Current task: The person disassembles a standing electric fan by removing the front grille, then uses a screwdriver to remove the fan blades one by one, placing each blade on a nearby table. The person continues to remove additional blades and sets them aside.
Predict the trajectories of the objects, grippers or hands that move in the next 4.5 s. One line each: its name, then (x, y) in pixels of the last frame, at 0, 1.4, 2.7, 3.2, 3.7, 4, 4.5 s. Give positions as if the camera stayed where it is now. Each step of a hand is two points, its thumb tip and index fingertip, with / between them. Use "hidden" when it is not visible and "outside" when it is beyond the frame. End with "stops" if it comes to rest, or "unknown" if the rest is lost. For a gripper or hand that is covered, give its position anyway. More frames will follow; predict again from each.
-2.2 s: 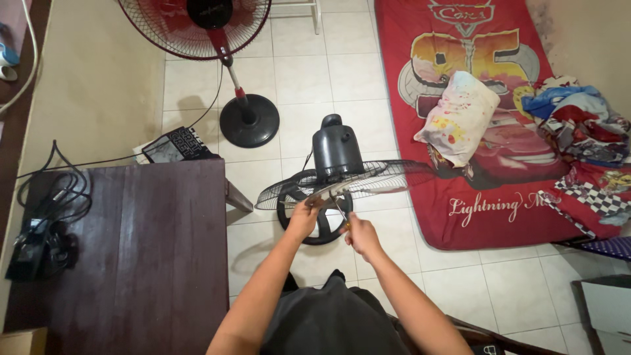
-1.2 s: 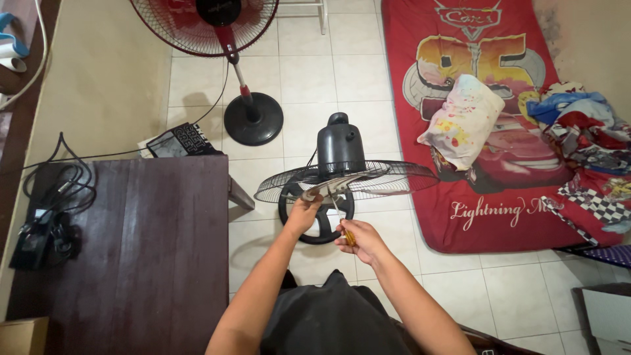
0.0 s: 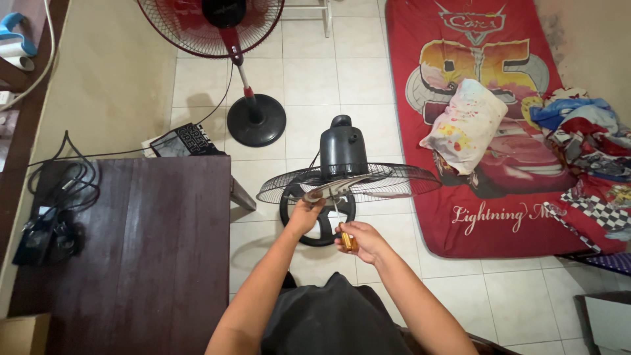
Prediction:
yellow-handled screwdriver: (343, 232) (340, 229) (354, 236) (342, 231) (236, 301) outside outside
left hand: (325, 200)/(324, 193) (322, 194)/(324, 191) (324, 198)/(317, 191) (315, 225)/(312, 216) (237, 309)/(228, 298) (193, 351)/(183, 345) outside
right hand: (346, 225)/(341, 230) (339, 226)/(341, 229) (350, 232)/(352, 234) (344, 237)/(346, 234) (238, 309)/(228, 306) outside outside

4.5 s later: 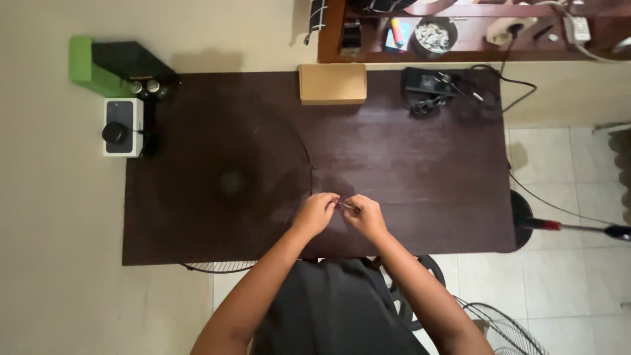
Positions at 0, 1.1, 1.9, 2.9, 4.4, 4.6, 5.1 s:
yellow-handled screwdriver: (349, 206) (332, 209) (329, 218) outside outside outside outside
small silver screw: (338, 202) hidden hidden (351, 241) hidden hidden hidden
left hand: (334, 204)/(337, 197) (322, 232)/(321, 228) (320, 241)/(323, 223) (449, 337)/(455, 336) outside outside outside
right hand: (346, 209)/(345, 202) (332, 220)/(334, 216) (328, 224)/(328, 219) outside/(441, 352) outside outside outside

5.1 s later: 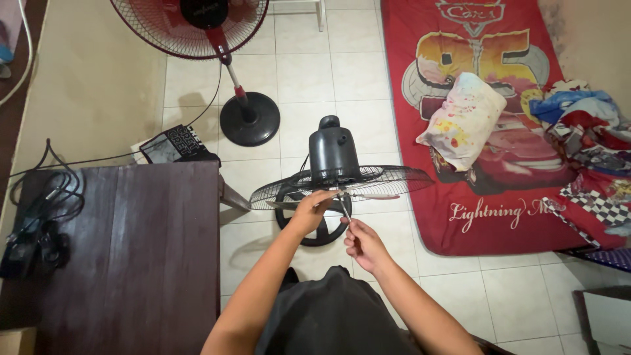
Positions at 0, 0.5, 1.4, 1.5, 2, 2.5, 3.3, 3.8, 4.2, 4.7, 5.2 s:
yellow-handled screwdriver: (349, 219) (348, 217) (346, 235) (344, 234) (344, 239) (344, 236) stops
left hand: (330, 203)/(338, 192) (333, 201)/(340, 192) (329, 205)/(329, 204) (329, 205)/(330, 203) (329, 206)/(331, 202) (329, 205)/(330, 201) (325, 204)/(326, 197) stops
right hand: (352, 223)/(343, 223) (349, 217)/(348, 233) (343, 228)/(340, 236) (347, 229)/(339, 237) (341, 235)/(343, 239) (347, 233)/(337, 239) (339, 233)/(341, 235) stops

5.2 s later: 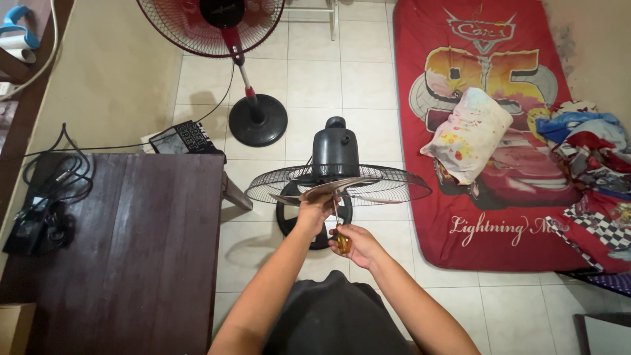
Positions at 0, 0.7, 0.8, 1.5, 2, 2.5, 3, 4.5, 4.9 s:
yellow-handled screwdriver: (339, 232) (348, 233) (350, 234) (293, 263) (222, 338) outside outside (286, 273) (344, 264)
small silver screw: hidden hidden hidden (286, 267) (228, 334) outside hidden outside outside
left hand: (329, 196)/(330, 190) (330, 201)/(329, 195) (325, 204)/(321, 197) (285, 271)/(275, 256) (225, 341)/(214, 331) outside outside (270, 301)/(270, 293) (313, 248)/(300, 226)
right hand: (341, 227)/(338, 230) (345, 235)/(351, 234) (347, 236)/(353, 234) (289, 272)/(285, 268) (223, 348)/(216, 343) outside outside (288, 281)/(284, 275) (343, 278)/(344, 271)

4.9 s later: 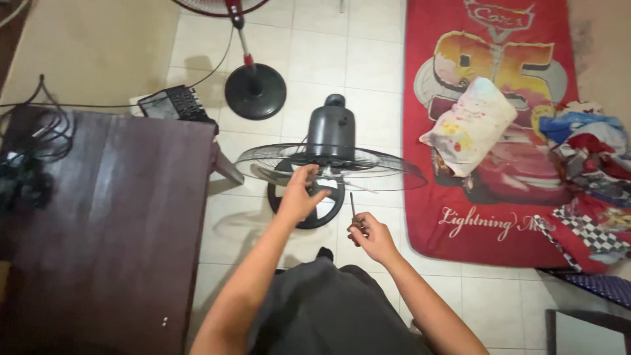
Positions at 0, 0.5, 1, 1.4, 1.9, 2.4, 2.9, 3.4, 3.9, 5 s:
yellow-handled screwdriver: (354, 216) (363, 211) (352, 208) (348, 208) (346, 208) (345, 208) (347, 207) (348, 204) (352, 205) (348, 215)
translucent gray fan blade: (320, 177) (336, 176) (327, 175) stops
left hand: (327, 192)/(316, 168) (335, 181)/(343, 174) (326, 182)/(335, 175) (326, 182)/(334, 174) (325, 183)/(334, 175) (328, 181)/(333, 175) (327, 182)/(334, 175) (324, 184)/(333, 176) (328, 182)/(331, 178) (324, 187)/(332, 180)
right hand: (353, 229)/(353, 222) (360, 217)/(359, 197) (350, 215)/(349, 197) (345, 214)/(345, 196) (344, 213)/(345, 195) (343, 215)/(345, 196) (347, 212)/(345, 197) (351, 205)/(345, 219) (352, 207)/(346, 216) (350, 209)/(341, 220)

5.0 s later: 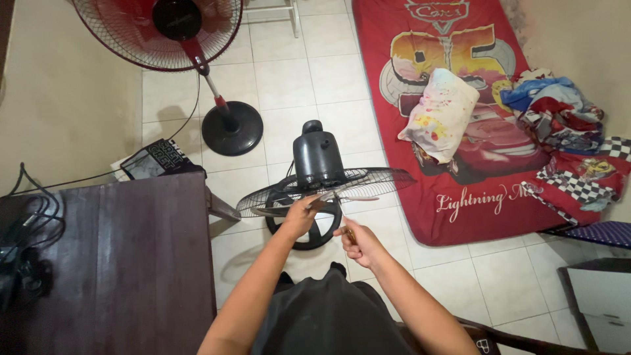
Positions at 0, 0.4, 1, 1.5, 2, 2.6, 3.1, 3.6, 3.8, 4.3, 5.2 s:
yellow-handled screwdriver: (347, 228) (345, 232) (341, 233) (339, 232) (341, 231) (340, 226) (339, 225) (325, 235) (316, 242) (290, 264) outside
translucent gray fan blade: (318, 197) (317, 198) (316, 197) (313, 198) (311, 200) (311, 200) (311, 202) (307, 217) (295, 206) (247, 239) outside
left hand: (318, 207)/(324, 197) (320, 203)/(322, 198) (318, 205)/(321, 201) (316, 206)/(326, 195) (316, 205)/(325, 195) (317, 207)/(327, 196) (317, 208)/(326, 197) (299, 228)/(307, 219) (293, 228)/(295, 228) (267, 259)/(266, 257) outside
right hand: (348, 222)/(342, 234) (346, 228)/(345, 234) (342, 227)/(339, 232) (341, 229)/(333, 232) (337, 230)/(339, 232) (339, 227)/(341, 231) (341, 228)/(344, 233) (329, 242)/(325, 235) (321, 248)/(312, 237) (297, 271)/(286, 264) outside

